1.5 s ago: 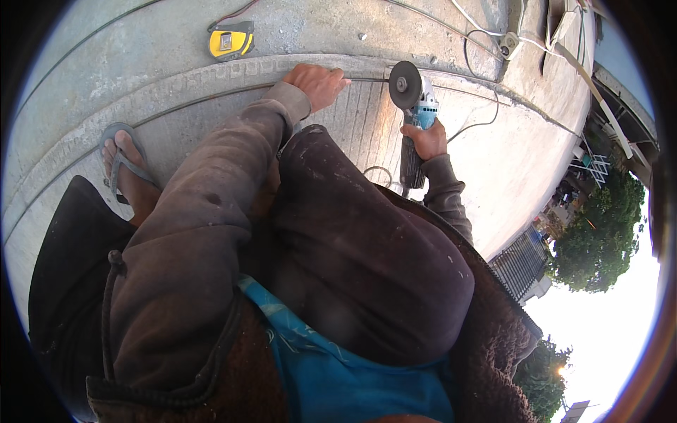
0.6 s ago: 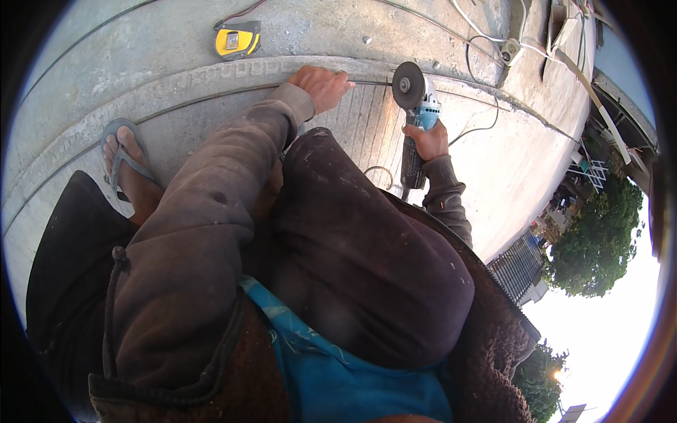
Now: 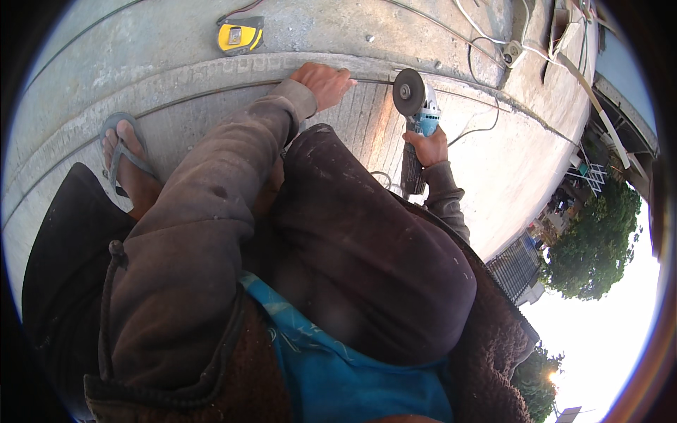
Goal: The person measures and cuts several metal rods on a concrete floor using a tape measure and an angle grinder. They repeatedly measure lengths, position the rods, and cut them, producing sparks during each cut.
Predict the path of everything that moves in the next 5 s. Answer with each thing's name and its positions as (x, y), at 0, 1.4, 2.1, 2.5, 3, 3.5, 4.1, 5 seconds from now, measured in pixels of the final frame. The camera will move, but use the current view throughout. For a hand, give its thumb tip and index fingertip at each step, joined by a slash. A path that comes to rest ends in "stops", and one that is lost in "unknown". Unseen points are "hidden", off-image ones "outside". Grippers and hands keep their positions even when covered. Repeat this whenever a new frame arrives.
blue angle grinder: (421, 125) (423, 118) (422, 123) (423, 116) (423, 120) (423, 118) (424, 143) (422, 136)
yellow tape measure: (240, 35) (240, 35) (240, 35) (240, 35) (240, 35) (240, 35) (240, 35) (361, 105)
left hand: (352, 84)/(337, 81) (353, 84)/(339, 83) (353, 85)/(339, 82) (353, 85)/(339, 82) (353, 84)/(338, 82) (353, 83)/(339, 81) (347, 91)/(344, 86) (399, 92)/(361, 59)
right hand: (407, 134)/(417, 126) (409, 127)/(417, 119) (409, 133)/(418, 124) (409, 126)/(418, 118) (408, 130)/(417, 121) (409, 128)/(416, 119) (416, 144)/(415, 143) (419, 143)/(409, 114)

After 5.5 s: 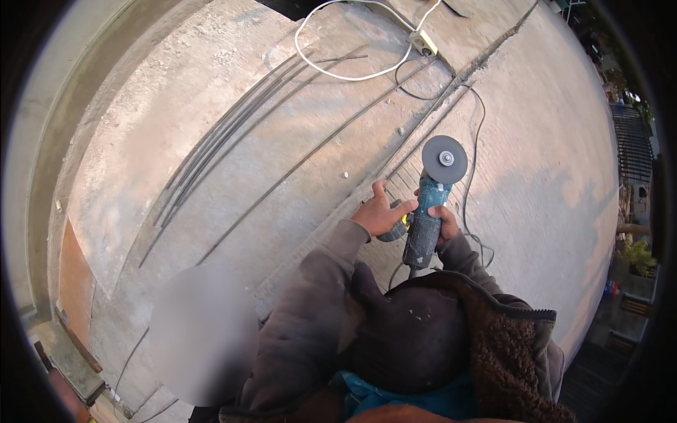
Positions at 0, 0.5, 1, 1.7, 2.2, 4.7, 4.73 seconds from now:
blue angle grinder: (433, 197) (446, 199) (468, 191) (468, 201) (466, 209) (459, 215) (459, 216)
yellow tape measure: (395, 224) (346, 243) (261, 267) hidden hidden (235, 233) (235, 233)
short metal rod: (421, 123) (421, 123) (421, 123) (421, 123) (434, 106) (405, 90) (405, 91)
left hand: (414, 205)/(378, 184) (366, 230)/(360, 231) (272, 249)/(272, 252) (238, 200)/(220, 190) (401, 155)/(394, 146) (352, 137)/(354, 135) (353, 138)/(354, 135)
right hand: (431, 210)/(415, 193) (445, 210)/(430, 193) (468, 197)/(454, 181) (466, 207)/(455, 194) (463, 215)/(454, 201) (454, 223)/(445, 210) (454, 223)/(445, 210)

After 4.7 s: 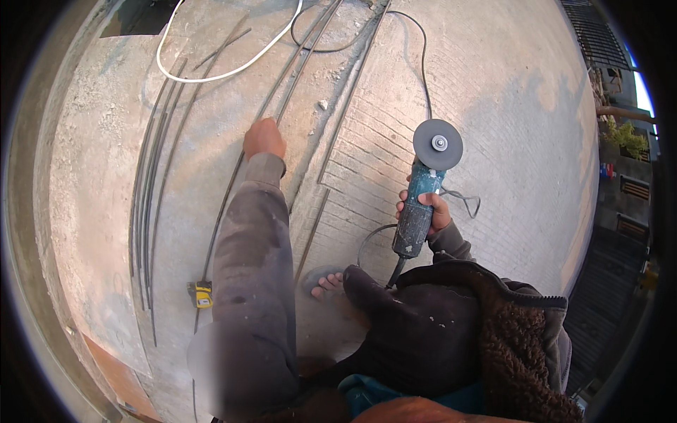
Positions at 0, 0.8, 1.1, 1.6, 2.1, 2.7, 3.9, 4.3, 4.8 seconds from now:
blue angle grinder: (425, 185) (411, 169) (349, 159) (311, 168) (303, 166) (299, 161) (298, 154) (292, 150) (299, 153)
short metal rod: (305, 58) (265, 120) stops
long metal rod: (214, 241) (207, 253) (210, 263) (223, 267) (226, 264) stops
left hand: (271, 134)/(272, 129) (237, 177)/(228, 170) (223, 229)/(217, 224) (233, 231)/(231, 226) (235, 233)/(237, 226) stops
right hand: (421, 198)/(407, 180) (405, 188)/(398, 179) (346, 180)/(342, 159) (309, 190)/(311, 163) (303, 186)/(304, 161) (300, 184)/(303, 157) (304, 174)/(303, 154) (298, 171)/(299, 151) (303, 173)/(303, 152)

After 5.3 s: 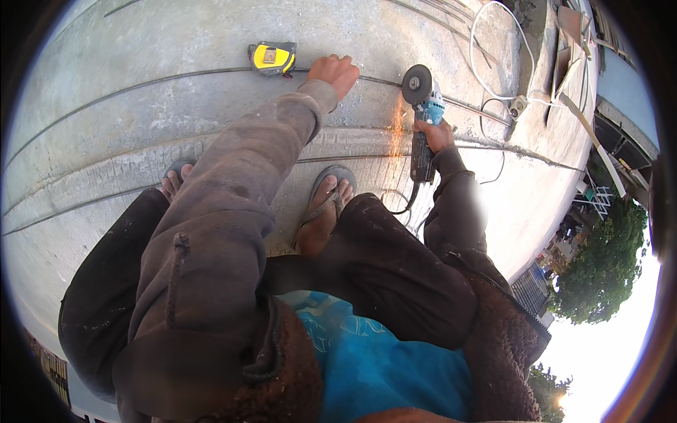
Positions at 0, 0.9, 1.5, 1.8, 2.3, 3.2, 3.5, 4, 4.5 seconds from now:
left hand: (342, 77)/(342, 78) (342, 77)/(342, 77) (348, 77)/(343, 71) (355, 78)/(346, 70) stops

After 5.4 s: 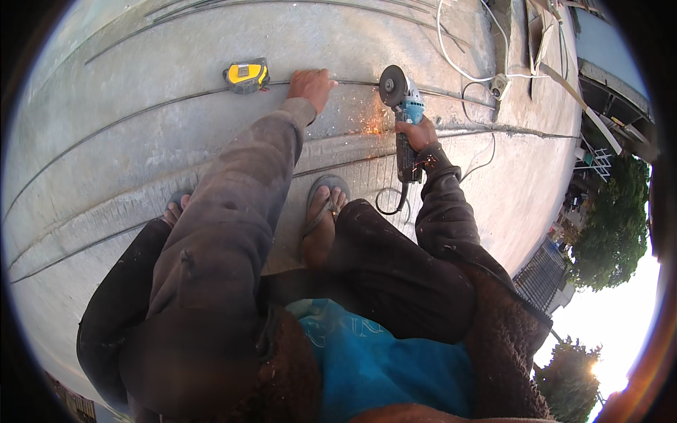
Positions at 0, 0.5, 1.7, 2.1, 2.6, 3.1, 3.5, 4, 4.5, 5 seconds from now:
blue angle grinder: (408, 116) (409, 112) (411, 109) (410, 117) (411, 120) (444, 126) (445, 137) (432, 146) (422, 160) (429, 172)
long metal rod: (275, 82) (275, 83) (275, 82) (276, 82) (206, 90) (195, 92) stops
left hand: (336, 82)/(324, 82) (335, 83)/(325, 83) (337, 82)/(326, 82) (338, 82)/(327, 82) (346, 84)/(339, 80) (380, 102)/(371, 89) (411, 168)/(405, 152) (399, 197)/(391, 167) (395, 205)/(387, 188) (397, 206)/(396, 184)
right hand: (397, 128)/(404, 119) (398, 124)/(404, 117) (400, 121)/(404, 117) (401, 127)/(404, 122) (407, 123)/(408, 121) (446, 119)/(433, 123) (444, 128)/(426, 128) (427, 145)/(414, 142) (421, 160)/(411, 155) (414, 173)/(421, 175)

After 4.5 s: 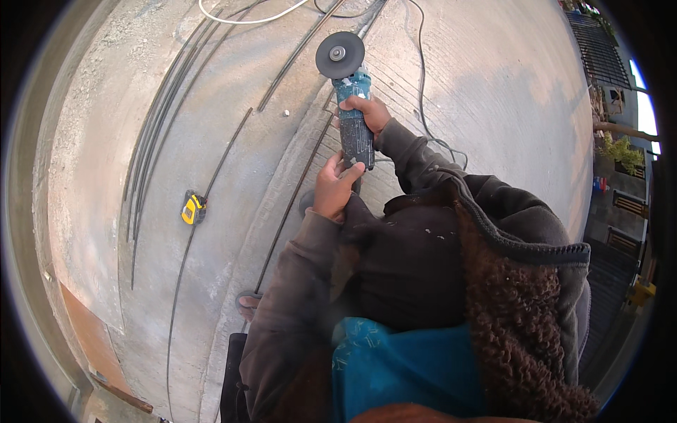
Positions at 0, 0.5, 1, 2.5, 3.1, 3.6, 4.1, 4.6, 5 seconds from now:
blue angle grinder: (351, 100) (381, 92) (407, 87) (403, 86) (404, 81) stops
left hand: (362, 165)/(353, 154) (382, 153)/(364, 137) (263, 157)/(259, 153) (202, 306)/(197, 301) (194, 280)/(193, 274) (172, 336)/(161, 323) (225, 359)/(201, 341) (230, 345)/(207, 323) (231, 346)/(207, 324)
right hand: (345, 104)/(340, 108) (367, 111)/(380, 102) (396, 104)/(408, 96) (403, 100)/(429, 83) (144, 15)/outside (122, 53)/(125, 20) (107, 50)/(125, 13) stops

